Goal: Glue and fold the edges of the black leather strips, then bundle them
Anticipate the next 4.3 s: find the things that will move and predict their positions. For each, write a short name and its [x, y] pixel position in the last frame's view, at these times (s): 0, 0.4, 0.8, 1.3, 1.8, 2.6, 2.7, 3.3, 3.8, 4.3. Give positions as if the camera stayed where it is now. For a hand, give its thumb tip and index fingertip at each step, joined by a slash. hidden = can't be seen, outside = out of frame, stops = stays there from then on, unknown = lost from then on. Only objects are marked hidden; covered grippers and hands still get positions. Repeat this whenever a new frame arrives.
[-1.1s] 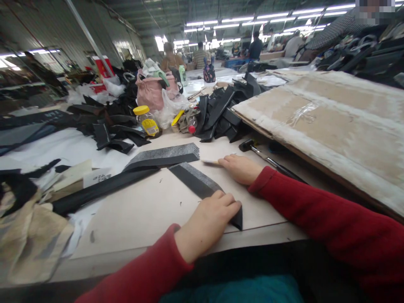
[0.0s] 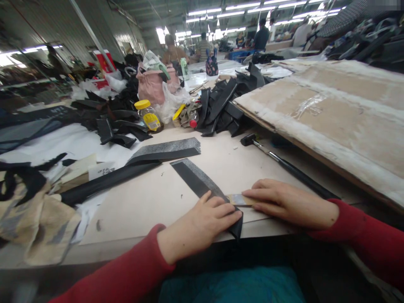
black leather strip: [203, 188] [203, 187] [203, 188] [205, 204] [210, 207] [211, 222] [211, 223] [209, 221] [207, 218] [209, 223]
flat wooden spatula: [265, 203] [258, 199] [248, 189] [255, 203] [248, 197] [240, 196] [240, 196] [230, 188] [221, 180] [223, 171]
left hand: [225, 225]/[245, 217] [225, 224]/[244, 216] [226, 224]/[243, 215] [218, 230]/[230, 227] [207, 215]/[211, 206] [205, 224]/[213, 219] [200, 217]/[209, 214] [196, 210]/[199, 201] stops
right hand: [253, 205]/[241, 200] [244, 202]/[237, 200] [230, 191]/[226, 190] [236, 207]/[231, 207] [230, 202]/[227, 202] [221, 200]/[220, 201] [222, 202]/[220, 202] [212, 193]/[211, 192] [204, 184]/[206, 185] [210, 173]/[208, 172]

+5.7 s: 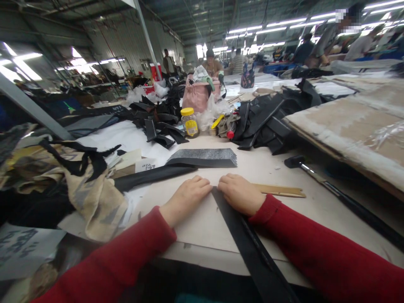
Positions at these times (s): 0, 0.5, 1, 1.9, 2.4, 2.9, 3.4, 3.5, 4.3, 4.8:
black leather strip: [245, 237] [247, 241] [246, 241] [245, 241] [270, 242] [272, 197] [277, 210] [277, 211] [281, 216] [270, 215]
left hand: [208, 193]/[211, 193] [215, 189]/[223, 179] [217, 191]/[223, 189] [221, 195]/[225, 194] [224, 199]/[227, 195] [224, 195]/[225, 197] [224, 195]/[227, 194] [224, 195]/[227, 195] [225, 205]/[224, 203] [223, 201]/[226, 194]
right hand: [222, 189]/[221, 194] [225, 189]/[219, 190] [234, 186]/[225, 188] [229, 190]/[228, 194] [263, 187]/[256, 186] [240, 200]/[239, 201] [238, 201]/[232, 198] [239, 201]/[231, 198] [235, 204]/[234, 208] [307, 211]/[296, 201]

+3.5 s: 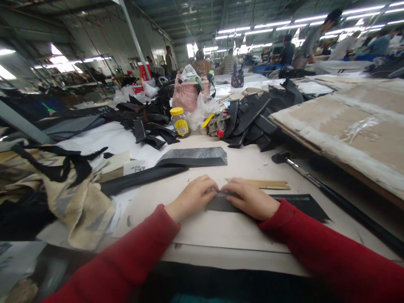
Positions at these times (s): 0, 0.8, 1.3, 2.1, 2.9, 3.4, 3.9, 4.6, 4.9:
black leather strip: [264, 205] [268, 210] [258, 209] [260, 209] [259, 212] [256, 211] stops
black-handled mallet: [325, 189] [325, 189] [325, 189] hidden [361, 258] [321, 249] [313, 229] [308, 207] [329, 192]
left hand: [214, 193]/[217, 193] [215, 202]/[214, 201] [213, 198]/[216, 192] [264, 217]/[268, 213] [260, 222]/[268, 216] [255, 232]/[261, 225] [255, 236]/[262, 225] [251, 234]/[259, 228] [250, 231]/[259, 228]
right hand: [229, 198]/[221, 195] [225, 201]/[225, 205] [291, 203]/[281, 194] unknown

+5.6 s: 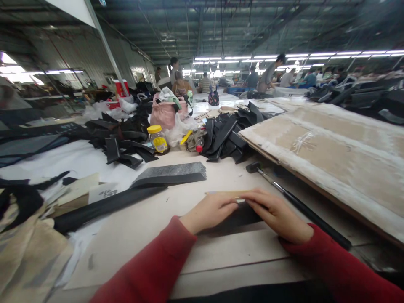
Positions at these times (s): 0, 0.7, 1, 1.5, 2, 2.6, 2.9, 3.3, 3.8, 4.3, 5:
black leather strip: [236, 216] [222, 212] [225, 205] [222, 195] [232, 145] hidden hidden hidden hidden hidden hidden
wide glue-coated black leather strip: hidden hidden hidden hidden hidden outside outside outside outside [184, 210] [199, 202]
left hand: [237, 205]/[241, 209] [226, 199]/[222, 203] [222, 196]/[219, 202] [199, 185]/[199, 191] [180, 160]/[184, 154] [212, 187]/[213, 182] [217, 191]/[218, 187] [217, 193]/[218, 188] [218, 186]/[221, 182] [113, 151]/[99, 143] [204, 185]/[206, 181]
right hand: [250, 202]/[238, 200] [231, 198]/[232, 206] [236, 190]/[238, 199] [243, 187]/[244, 195] [246, 142]/[242, 144] [324, 157]/[319, 149] outside outside outside [216, 215]/[208, 201] [216, 212]/[209, 194]

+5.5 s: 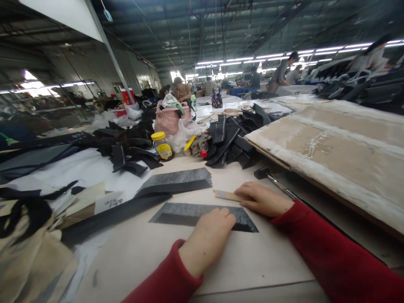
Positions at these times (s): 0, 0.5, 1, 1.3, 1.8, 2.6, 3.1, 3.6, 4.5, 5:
flat wooden spatula: [240, 198] [246, 185] [253, 189] stops
wide glue-coated black leather strip: [202, 216] [203, 228] stops
narrow black leather strip: hidden hidden hidden [184, 185] [180, 186] [148, 162] [2, 147] [158, 286] [204, 233] [205, 232]
left hand: [227, 226]/[231, 231] [217, 200]/[221, 197] [188, 187]/[191, 188] [200, 194]/[196, 190] [201, 190]/[203, 193] [138, 167]/[142, 170] outside [214, 293]/[223, 273] [137, 248]/[145, 229] [146, 248]/[152, 229]
right hand: [240, 201]/[234, 196] [232, 180]/[227, 179] [223, 188]/[220, 191] [220, 194]/[212, 195] [220, 192]/[212, 192] [210, 198]/[209, 198] [211, 197]/[210, 196] [208, 242]/[217, 281] unknown

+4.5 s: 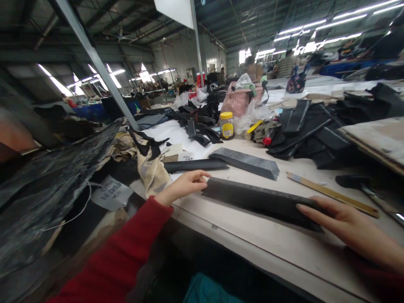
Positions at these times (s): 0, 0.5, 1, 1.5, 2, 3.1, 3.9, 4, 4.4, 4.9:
narrow black leather strip: [259, 201] [257, 203] [257, 203] [252, 201] [252, 201] [250, 199] [248, 199] [249, 199] [249, 199] [252, 201]
left hand: [208, 186]/[212, 178] [210, 191]/[213, 182] [210, 190]/[214, 183] [211, 190]/[211, 189] [213, 189]/[213, 192] [303, 220]/[307, 219] [305, 226]/[307, 222] [304, 225]/[305, 224] [303, 225]/[298, 222] [304, 227]/[302, 223]

